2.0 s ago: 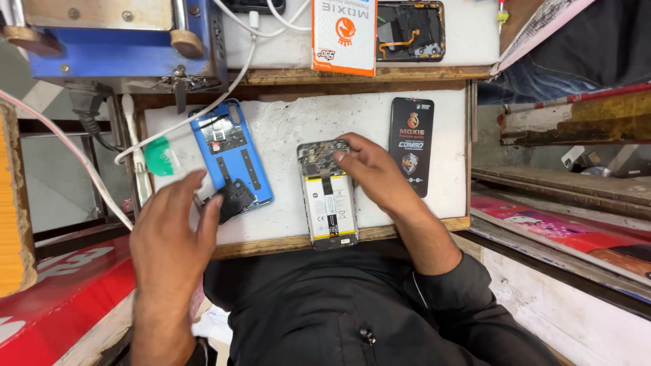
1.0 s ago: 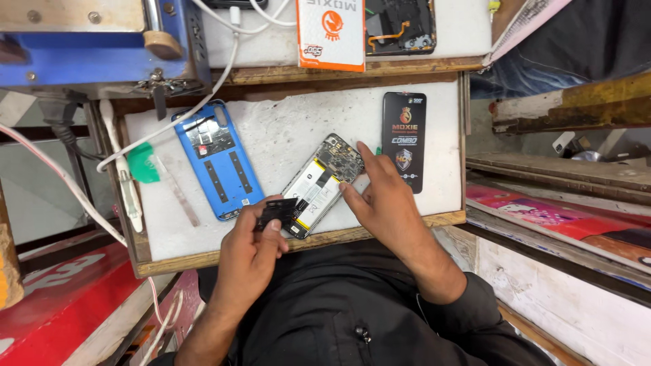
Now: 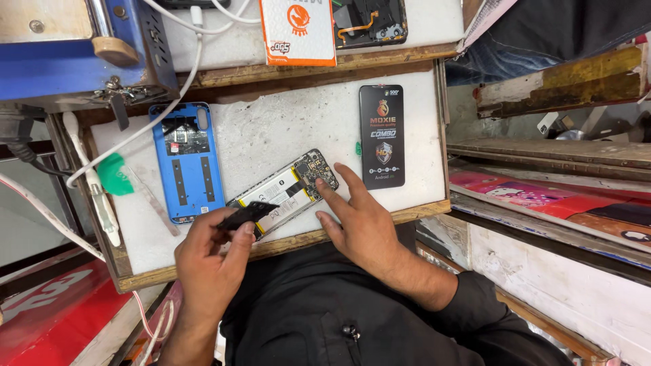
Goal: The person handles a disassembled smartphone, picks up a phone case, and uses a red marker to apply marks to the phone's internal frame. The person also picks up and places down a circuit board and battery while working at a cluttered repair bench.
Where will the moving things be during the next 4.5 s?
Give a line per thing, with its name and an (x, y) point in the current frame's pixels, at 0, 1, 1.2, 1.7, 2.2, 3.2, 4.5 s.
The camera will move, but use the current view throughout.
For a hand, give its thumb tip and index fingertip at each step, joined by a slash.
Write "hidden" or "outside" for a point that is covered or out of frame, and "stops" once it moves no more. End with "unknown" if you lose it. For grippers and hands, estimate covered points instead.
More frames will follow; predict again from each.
disassembled smartphone with exposed battery: (282, 194) (285, 192) (285, 192) (285, 192) (285, 193) (290, 204) (289, 214)
small black motherboard cover: (247, 215) (308, 217) (291, 194) (316, 176) (315, 175) (312, 180) (299, 185)
left hand: (247, 226)/(237, 215) (313, 243)/(307, 218) (305, 219)/(291, 191) (324, 203)/(321, 177) (327, 201)/(324, 176) (304, 170)/(299, 163) (300, 186)/(302, 182)
right hand: (319, 217)/(318, 181) (327, 219)/(316, 213) (355, 198)/(346, 188) (351, 200)/(347, 186) (341, 206)/(336, 187) (332, 233)/(328, 196) (321, 185)/(313, 200)

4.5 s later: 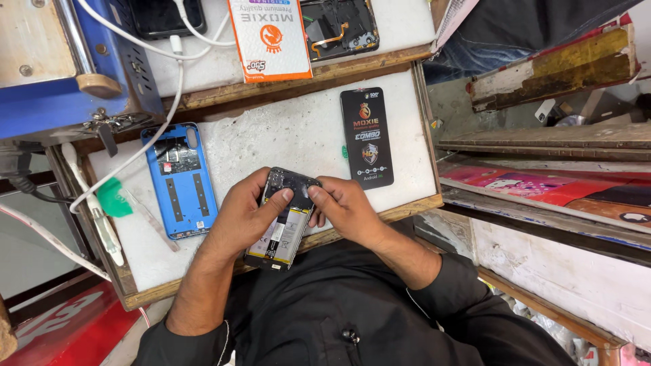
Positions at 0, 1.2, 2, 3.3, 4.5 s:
disassembled smartphone with exposed battery: (283, 220) (267, 191) stops
small black motherboard cover: (292, 190) (286, 165) (297, 161) stops
blue phone back cover: (180, 181) (180, 181) (176, 173) (212, 173) (209, 171)
red-handled precision screwdriver: hidden outside outside outside (218, 262)
left hand: (290, 192)/(292, 188) (289, 213)/(282, 180) (157, 219)/(152, 203) (166, 212)/(160, 203) (236, 252)/(247, 247)
right hand: (311, 189)/(305, 204) (303, 210)/(295, 178) (292, 211)/(286, 178) (405, 12)/outside (294, 260)/(288, 239)

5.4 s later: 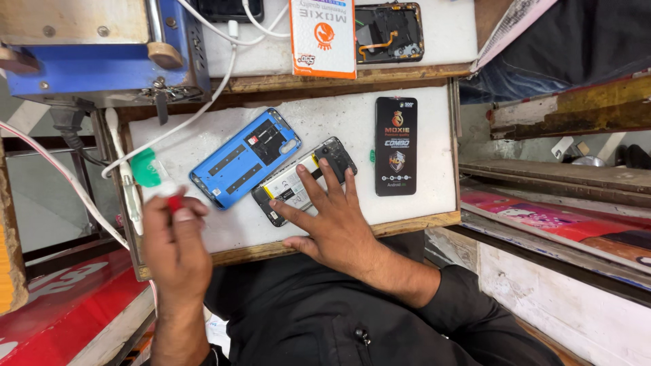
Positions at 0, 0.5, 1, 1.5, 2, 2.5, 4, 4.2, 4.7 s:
red-handled precision screwdriver: (176, 202) (173, 193) (173, 186) (196, 160) (200, 156) (266, 136) (288, 131) (324, 150) (323, 151)
left hand: (186, 211)/(185, 200) (197, 188)/(132, 179) (201, 186)/(127, 175) (218, 161)/(166, 141) (219, 156)/(170, 139) (287, 145)/(234, 109) (306, 137)/(263, 107) (327, 149)/(318, 125) (319, 162)/(339, 140)
right hand: (288, 249)/(272, 207) (280, 247)/(268, 197) (286, 233)/(296, 175) (288, 232)/(300, 177) (290, 229)/(301, 177) (295, 225)/(305, 177) (296, 227)/(305, 180) stops

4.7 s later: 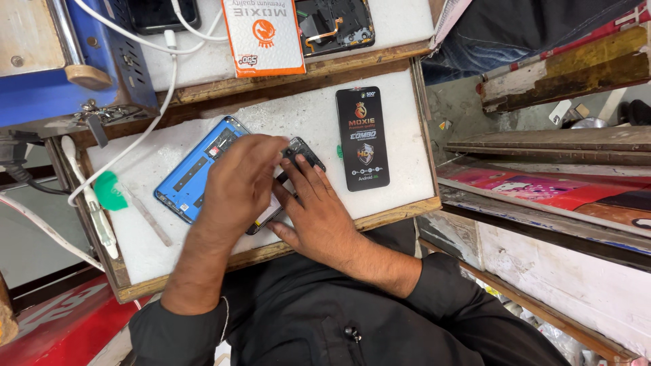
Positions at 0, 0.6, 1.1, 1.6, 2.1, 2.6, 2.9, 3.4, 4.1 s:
red-handled precision screwdriver: (272, 150) (270, 150) hidden hidden hidden hidden (132, 205) (123, 215) (206, 189)
left hand: (275, 162)/(286, 137) (274, 159)/(284, 126) (273, 161)/(280, 130) (272, 163)/(285, 133) (268, 161)/(284, 132) (275, 172)/(284, 133) (162, 194)/(100, 184) (149, 206)/(83, 198) (231, 189)/(173, 163)
right hand: (272, 228)/(275, 183) (269, 230)/(273, 185) (278, 227)/(277, 183) (277, 233)/(277, 187) (276, 234)/(274, 188) (275, 234)/(275, 192) (275, 231)/(268, 195) (301, 246)/(291, 245) (306, 230)/(297, 226)

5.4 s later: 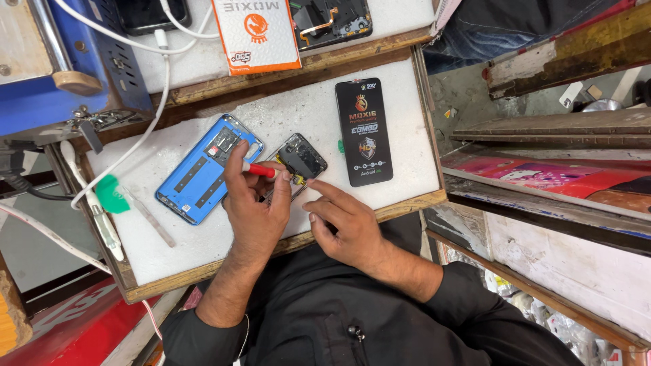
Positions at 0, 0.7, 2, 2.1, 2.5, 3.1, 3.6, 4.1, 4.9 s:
red-handled precision screwdriver: (265, 172) (256, 175) (308, 191) (306, 186) hidden hidden hidden (304, 191) (153, 181)
left hand: (284, 176)/(246, 144) (277, 176)/(236, 148) (311, 205)/(332, 186) (303, 199)/(323, 178) (304, 199)/(323, 174) (300, 198)/(321, 176) (304, 200)/(323, 178) (313, 203)/(326, 184) (173, 176)/(118, 165)
right hand: (313, 216)/(308, 206) (305, 227)/(302, 208) (313, 228)/(311, 195) (315, 232)/(310, 192) (315, 230)/(312, 197) (316, 232)/(312, 204) (316, 234)/(311, 205) (317, 232)/(311, 203) (306, 223)/(299, 215)

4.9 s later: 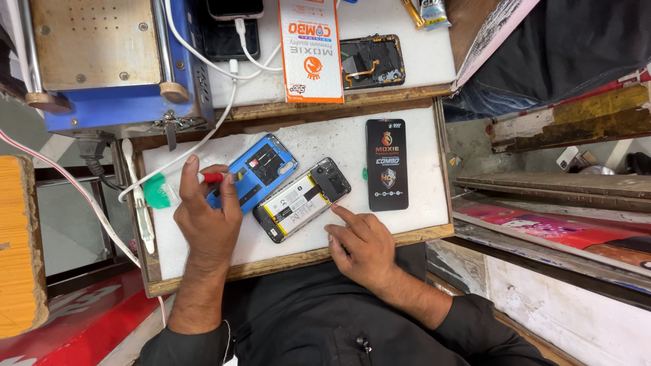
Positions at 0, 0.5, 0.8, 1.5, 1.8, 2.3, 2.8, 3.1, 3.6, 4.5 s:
red-handled precision screwdriver: (215, 178) (223, 181) (280, 183) (305, 182) (308, 186) (318, 191) hidden hidden hidden hidden
left hand: (228, 176)/(194, 159) (239, 179)/(198, 161) (293, 187)/(262, 162) (316, 183)/(295, 159) (320, 185)/(303, 165) (326, 192)/(315, 175) (330, 206)/(352, 184) (330, 201)/(351, 182) (329, 200)/(351, 182) (335, 198)/(352, 180)

